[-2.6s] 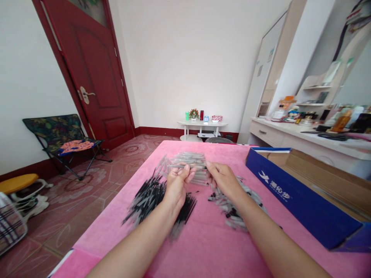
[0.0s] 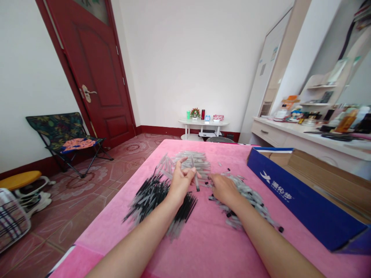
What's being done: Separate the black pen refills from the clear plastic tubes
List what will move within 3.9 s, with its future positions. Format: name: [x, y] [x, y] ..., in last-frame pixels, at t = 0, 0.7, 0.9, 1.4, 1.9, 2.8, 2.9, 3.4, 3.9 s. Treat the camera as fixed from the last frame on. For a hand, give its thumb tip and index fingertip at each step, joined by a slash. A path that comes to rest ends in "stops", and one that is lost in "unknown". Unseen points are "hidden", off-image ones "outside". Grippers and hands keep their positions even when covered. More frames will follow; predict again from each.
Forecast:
clear plastic pen tube: [195, 176] [201, 171] [202, 171] [202, 172] [200, 175] [295, 138] [317, 154] hidden hidden
clear pen cap: [211, 180] [219, 164] [218, 164] [212, 165] [210, 168] [313, 123] [323, 136] hidden hidden
left hand: [197, 169]/[192, 159] [199, 178]/[201, 171] [199, 177]/[203, 171] [199, 177]/[202, 172] [198, 180]/[204, 175] [225, 206]/[231, 200] [229, 213]/[237, 214] [231, 221]/[241, 225] [225, 208]/[228, 223]
right hand: [215, 188]/[208, 179] [220, 161]/[216, 164] [219, 161]/[217, 163] [213, 164]/[212, 165] [210, 167]/[211, 168] [300, 130]/[294, 134] [313, 140]/[316, 145] [306, 172]/[312, 178] [208, 182]/[205, 184]

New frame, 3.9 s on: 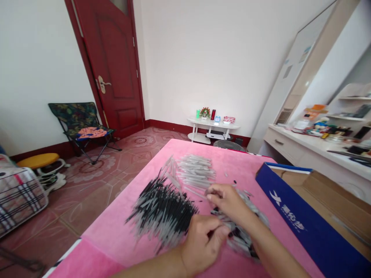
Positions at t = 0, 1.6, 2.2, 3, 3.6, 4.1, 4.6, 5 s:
clear plastic pen tube: [199, 194] hidden [169, 188] [182, 195] [184, 198] [184, 197] [173, 187] [175, 189]
black pen refill: hidden hidden hidden [222, 191] [210, 195] [192, 198] hidden hidden
right hand: [212, 198]/[209, 199] [192, 227]/[184, 222] [193, 223]/[188, 224] [219, 194]/[222, 190] [211, 200]/[212, 195] [199, 205]/[199, 194] unknown

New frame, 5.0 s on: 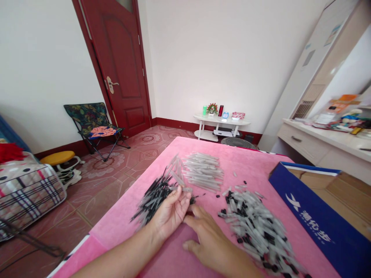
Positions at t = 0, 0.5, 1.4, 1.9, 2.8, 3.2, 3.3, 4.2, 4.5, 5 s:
clear plastic pen tube: [181, 189] [194, 202] [214, 203] [208, 198] [204, 196] stops
small black end plug: hidden hidden hidden [231, 199] [227, 197] [225, 197] stops
left hand: [182, 190]/[183, 189] [196, 203]/[197, 201] [215, 202]/[217, 207] [212, 199]/[210, 200] [210, 198]/[208, 195] stops
right hand: [187, 249]/[180, 221] [204, 223]/[194, 215] [230, 210]/[225, 210] [234, 201]/[232, 199] [231, 200]/[228, 198] [229, 199]/[227, 199] [228, 198]/[227, 200] [225, 192]/[228, 202] [223, 193]/[227, 204] [225, 191]/[228, 206]

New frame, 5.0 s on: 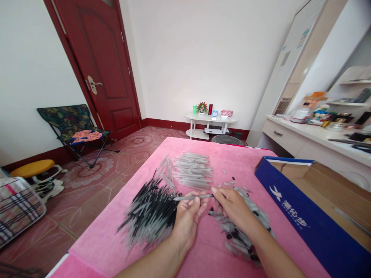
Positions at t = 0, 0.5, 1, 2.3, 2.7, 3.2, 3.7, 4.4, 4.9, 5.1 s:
clear plastic pen tube: [194, 197] [194, 197] [195, 197] [214, 199] [214, 186] [215, 187] [218, 190] [217, 194] [216, 193] [220, 191]
clear pen cap: hidden hidden hidden [236, 190] [241, 180] [239, 178] [236, 181] [230, 185] [230, 184] [233, 182]
left hand: [200, 199]/[198, 195] [200, 198]/[198, 195] [199, 197]/[199, 197] [220, 192]/[221, 191] [219, 193]/[217, 182] [215, 191]/[217, 185] [216, 193]/[220, 189] [212, 196]/[217, 193] [211, 197]/[215, 194] [213, 196]/[218, 191]
right hand: [213, 190]/[216, 204] [213, 190]/[217, 203] [216, 187]/[218, 202] [236, 196]/[236, 192] [237, 182]/[238, 184] [240, 180]/[237, 175] [237, 181]/[234, 181] [230, 185]/[232, 187] stops

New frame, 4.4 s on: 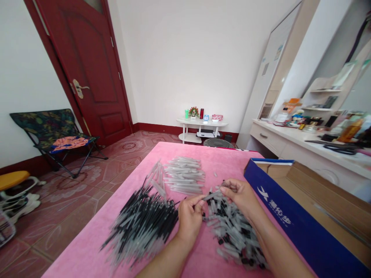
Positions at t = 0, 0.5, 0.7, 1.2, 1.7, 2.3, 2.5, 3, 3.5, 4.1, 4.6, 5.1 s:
clear plastic pen tube: [208, 198] [207, 197] [210, 194] [306, 173] hidden hidden hidden hidden hidden hidden hidden hidden
clear plastic pen tube: hidden hidden hidden hidden hidden [199, 185] [204, 187] [176, 174] [173, 173] [190, 182] [191, 185] [194, 187]
black pen refill: hidden hidden hidden hidden hidden hidden hidden hidden [175, 239] [226, 179] [222, 181] [206, 186]
clear pen cap: [220, 188] [220, 187] [222, 185] [336, 171] hidden hidden hidden hidden hidden hidden hidden hidden
left hand: [204, 201]/[208, 197] [202, 202]/[206, 198] [204, 200]/[209, 195] [204, 196]/[205, 187] [203, 196]/[208, 193] [203, 195]/[209, 200] [200, 192]/[203, 188] [181, 174]/[184, 170] [177, 170]/[181, 167] [191, 180]/[193, 180] [192, 182]/[195, 183] [194, 182]/[196, 184]
right hand: [220, 188]/[222, 190] [218, 188]/[221, 192] [218, 187]/[220, 190] [328, 182]/[337, 187] [264, 188]/[265, 188] [208, 187]/[203, 185] [210, 190]/[207, 188] [186, 224]/[179, 224] [180, 232]/[173, 236] [227, 181]/[228, 177] [224, 183]/[225, 180] [211, 188]/[210, 183]

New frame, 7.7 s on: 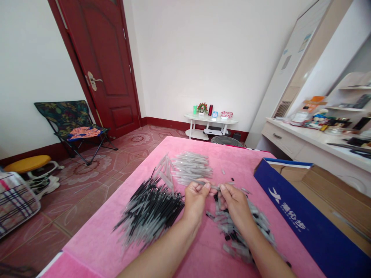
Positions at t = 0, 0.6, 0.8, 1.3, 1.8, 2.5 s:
clear plastic pen tube: [207, 185] [205, 184] [205, 183] [206, 184] [185, 167] [190, 170]
small black end plug: [220, 188] hidden hidden hidden [198, 168] [203, 176]
left hand: [211, 182]/[209, 182] [210, 181]/[209, 182] [209, 180]/[208, 182] [210, 181]/[209, 182] [189, 166]/[188, 168] [193, 169]/[195, 169]
right hand: [222, 186]/[220, 197] [220, 185]/[220, 196] [220, 185]/[220, 194] [221, 184]/[220, 198] [187, 248]/[179, 245] [208, 213]/[204, 212]

